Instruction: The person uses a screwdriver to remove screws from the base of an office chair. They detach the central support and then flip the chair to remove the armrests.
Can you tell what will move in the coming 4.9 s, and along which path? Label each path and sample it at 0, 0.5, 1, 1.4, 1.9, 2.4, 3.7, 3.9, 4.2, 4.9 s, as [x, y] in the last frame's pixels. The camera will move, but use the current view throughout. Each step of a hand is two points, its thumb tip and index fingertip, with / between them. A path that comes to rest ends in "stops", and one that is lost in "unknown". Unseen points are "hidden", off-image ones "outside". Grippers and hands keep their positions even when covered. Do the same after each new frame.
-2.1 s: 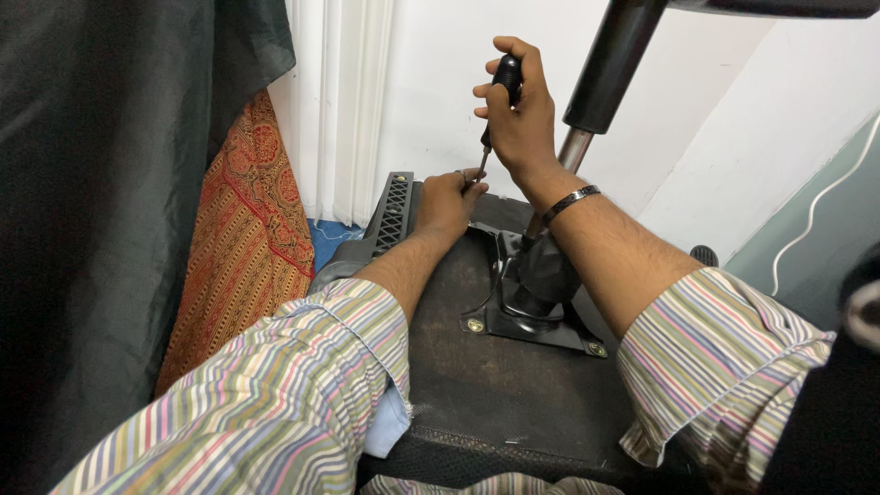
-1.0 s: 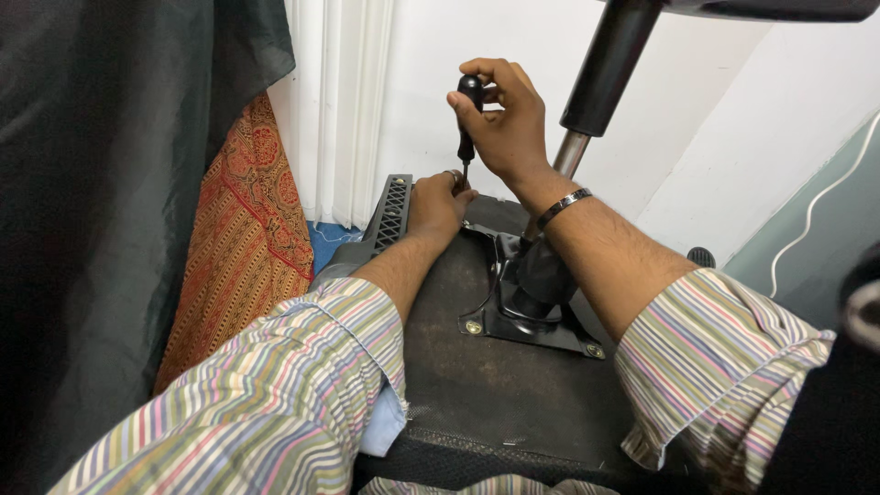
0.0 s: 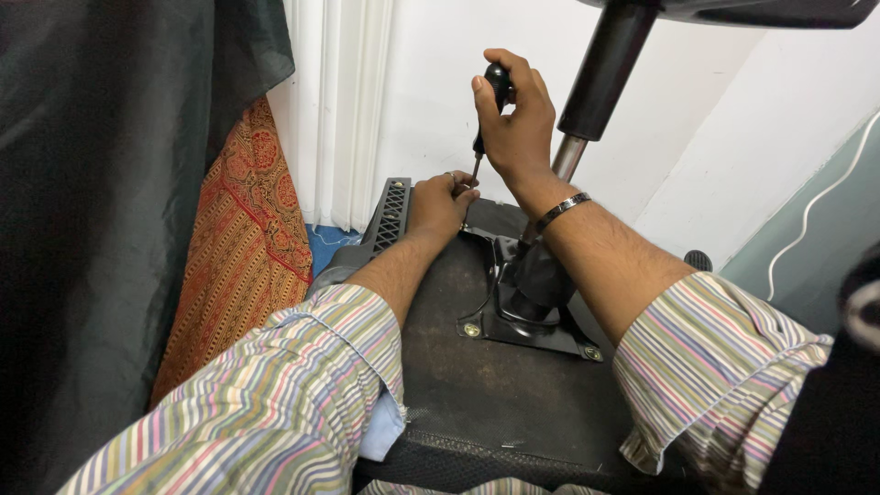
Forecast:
black-handled screwdriver: [480, 144] [479, 145] [473, 147] [475, 142] [382, 122] [398, 121] [400, 128] stops
left hand: [474, 193]/[471, 182] [477, 196]/[469, 189] [475, 194]/[472, 189] [471, 180]/[473, 174] [399, 165]/[406, 161] [406, 161]/[410, 162] stops
right hand: [480, 84]/[490, 56] [493, 80]/[491, 55] [468, 85]/[477, 56] [500, 71]/[494, 38] [467, 216]/[484, 223] [457, 217]/[478, 226] [474, 223]/[478, 216] [471, 225]/[463, 221] [467, 220]/[460, 217] [467, 215]/[485, 218]

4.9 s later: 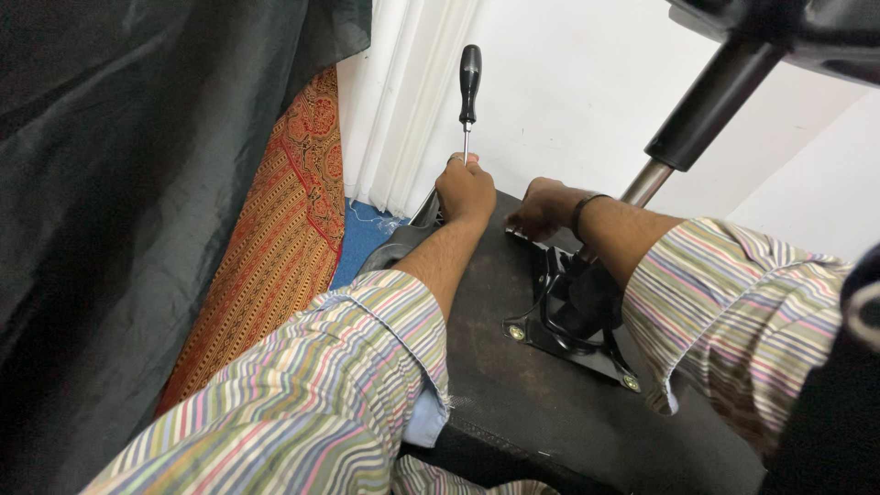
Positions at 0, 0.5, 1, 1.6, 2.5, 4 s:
black-handled screwdriver: [467, 122] [467, 121] [469, 123] [469, 125] [477, 137] [505, 140]
brass screw with washer: [509, 227] [510, 226] [511, 228] [515, 209] [522, 177] [557, 200]
left hand: [471, 159]/[474, 161] [470, 159]/[474, 161] [470, 161]/[474, 162] [470, 168]/[474, 163] [491, 154]/[482, 182] [536, 194]/[538, 198]
right hand: [515, 222]/[532, 228] [511, 226]/[518, 225] [513, 227]/[523, 230] [526, 221]/[528, 223] [512, 183]/[514, 189] [554, 206]/[559, 195]

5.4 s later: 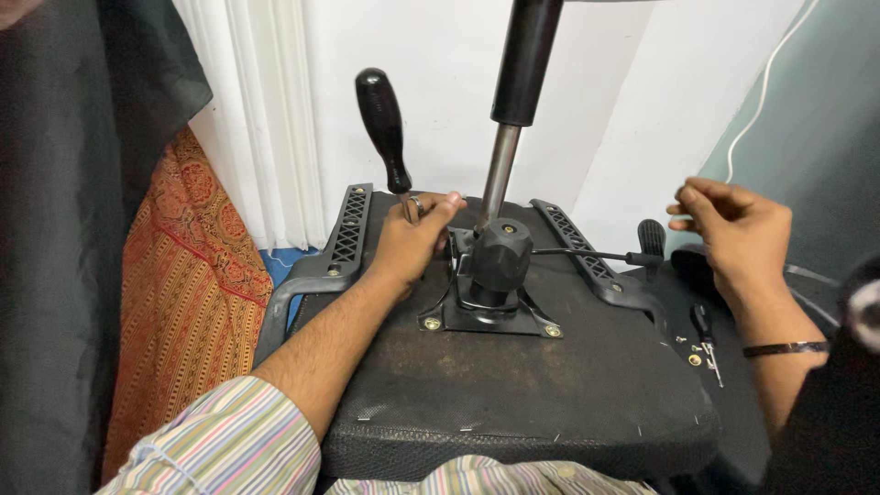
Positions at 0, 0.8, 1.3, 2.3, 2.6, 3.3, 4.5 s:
black-handled screwdriver: [400, 187] [492, 212] [451, 181] [448, 204] stops
left hand: [455, 198]/[465, 212] [476, 246]/[470, 232] [442, 207]/[440, 215] [436, 274]/[443, 260] [440, 276]/[445, 261] [439, 274]/[442, 255] [442, 278]/[439, 272]
right hand: [689, 193]/[688, 185] [701, 371]/[706, 367] [717, 221]/[727, 227] [441, 116]/[459, 66] [458, 98]/[448, 71] [468, 101]/[456, 71] [460, 64]/[442, 102]

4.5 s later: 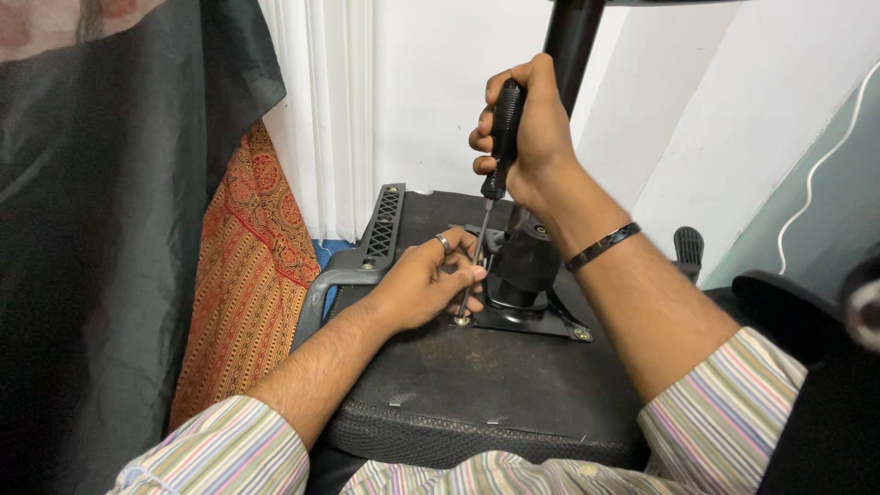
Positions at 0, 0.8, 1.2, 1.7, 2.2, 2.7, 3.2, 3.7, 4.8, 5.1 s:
black-handled screwdriver: [491, 199] [502, 203] [495, 201] [499, 204] [495, 202] [478, 201] [504, 203] [503, 202] [505, 205] [510, 201]
left hand: [481, 271]/[479, 265] [483, 277]/[485, 271] [481, 278]/[485, 277] [481, 279]/[486, 279] [477, 278]/[483, 281] [474, 278]/[481, 281] [495, 286]/[494, 277] [482, 282]/[488, 277] [481, 300]/[477, 289] [482, 289]/[492, 279]
right hand: [519, 67]/[498, 102] [533, 60]/[507, 94] [531, 63]/[517, 93] [531, 67]/[526, 85] [518, 68]/[502, 71] [486, 79]/[477, 65] [521, 88]/[523, 56] [556, 85]/[527, 66] [565, 78]/[525, 70] [573, 80]/[535, 66]

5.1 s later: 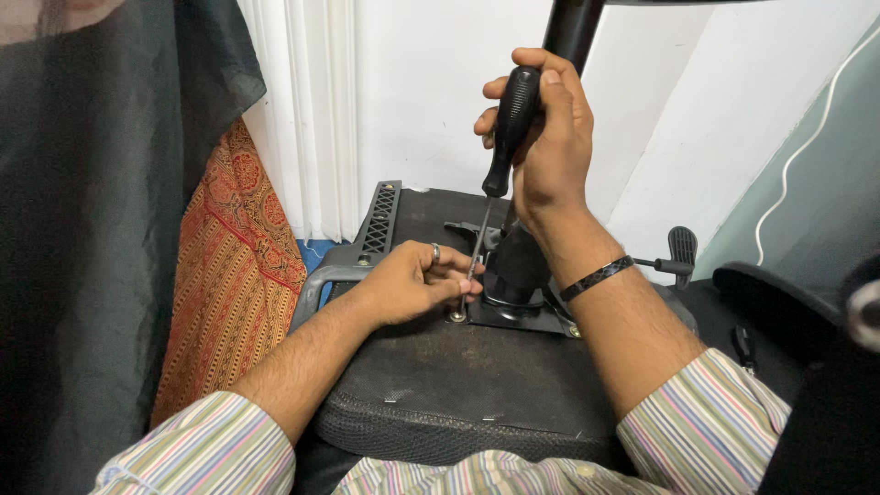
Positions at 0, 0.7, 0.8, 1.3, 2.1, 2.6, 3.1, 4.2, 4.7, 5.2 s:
black-handled screwdriver: [492, 197] [490, 198] [489, 200] [488, 200] [490, 198] [489, 198] [467, 192] [483, 202] stops
right hand: [551, 74]/[514, 60] [550, 73]/[514, 60] [526, 62]/[500, 48] [528, 78]/[513, 61] [520, 73]/[509, 44] [541, 72]/[511, 57] [517, 85]/[499, 69] [471, 98]/[514, 69] [500, 78]/[493, 50] [515, 85]/[510, 54]

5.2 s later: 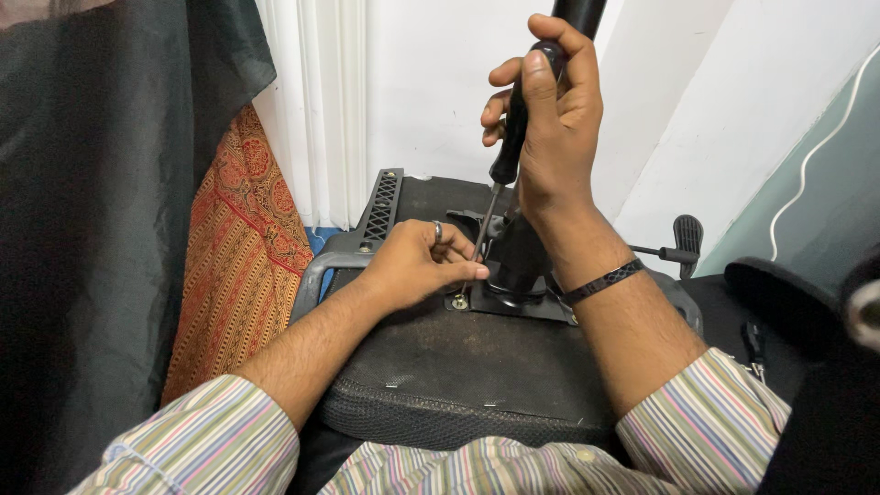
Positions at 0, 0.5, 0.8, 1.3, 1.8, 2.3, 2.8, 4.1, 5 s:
black-handled screwdriver: [499, 184] [492, 182] [485, 180] [492, 179] [390, 113] [371, 116] [467, 164] [498, 170] [504, 172]
left hand: [482, 274]/[469, 267] [475, 266]/[463, 259] [470, 261]/[471, 254] [481, 266]/[483, 252] [410, 196]/[408, 180] [406, 194]/[407, 177] [467, 246]/[478, 241] [479, 268]/[475, 258] [481, 275]/[466, 269]
right hand: [532, 62]/[528, 29] [514, 52]/[519, 22] [490, 65]/[511, 19] [521, 76]/[523, 24] [469, 206]/[491, 219] [454, 273]/[479, 271] [501, 227]/[501, 208] [498, 111]/[517, 63] [507, 104]/[540, 46]

